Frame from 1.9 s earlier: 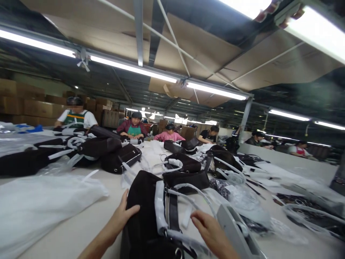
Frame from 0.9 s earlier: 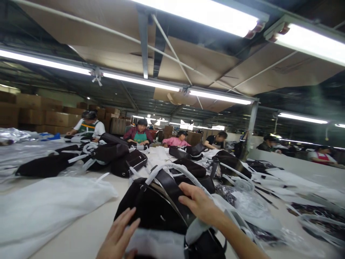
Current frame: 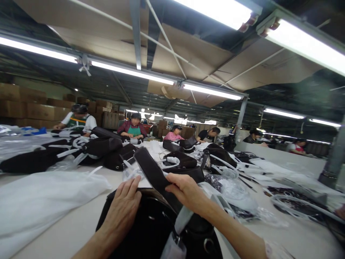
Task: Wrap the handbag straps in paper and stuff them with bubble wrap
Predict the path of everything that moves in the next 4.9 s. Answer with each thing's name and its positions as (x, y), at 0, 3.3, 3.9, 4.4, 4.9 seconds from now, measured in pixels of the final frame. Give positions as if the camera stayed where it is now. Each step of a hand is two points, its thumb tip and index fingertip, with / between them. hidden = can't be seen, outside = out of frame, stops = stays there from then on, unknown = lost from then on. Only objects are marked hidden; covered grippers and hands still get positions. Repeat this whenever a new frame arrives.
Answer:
black handbag: (159, 223) (152, 238) (165, 220) (156, 228) (157, 233)
left hand: (136, 198)/(141, 197) (79, 211)/(92, 223) (144, 233)/(146, 241) (164, 222)/(171, 229) (165, 225)/(162, 234)
right hand: (169, 188)/(173, 191) outside/(175, 224) (194, 229)/(193, 225) (187, 227)/(189, 242) (181, 230)/(185, 237)

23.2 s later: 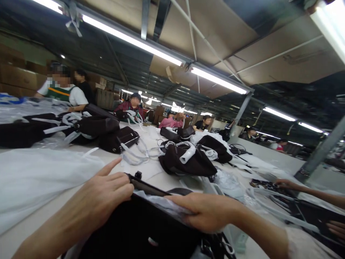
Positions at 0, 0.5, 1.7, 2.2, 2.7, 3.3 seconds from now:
black handbag: (148, 227) (155, 231) (152, 239) (156, 238) (163, 246) (167, 244)
clear bubble wrap sheet: (162, 205) (150, 209) (145, 213) (138, 211) (146, 216) (157, 222)
right hand: (189, 221)/(163, 209) (186, 221)/(176, 222) (220, 250)/(208, 224) (214, 210)/(206, 213) (210, 211)/(204, 213) (264, 250)/(248, 231)

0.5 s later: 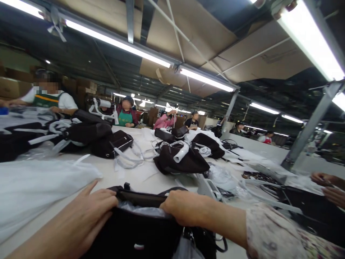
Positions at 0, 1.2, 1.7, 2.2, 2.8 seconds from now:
black handbag: (148, 230) (143, 238) (147, 237) (153, 242) (157, 240)
clear bubble wrap sheet: (143, 210) (137, 214) (130, 213) (138, 217) (149, 221)
right hand: (178, 216)/(169, 219) (208, 239)/(198, 216) (200, 202)/(195, 207) (196, 203)/(192, 206) (241, 232)/(231, 217)

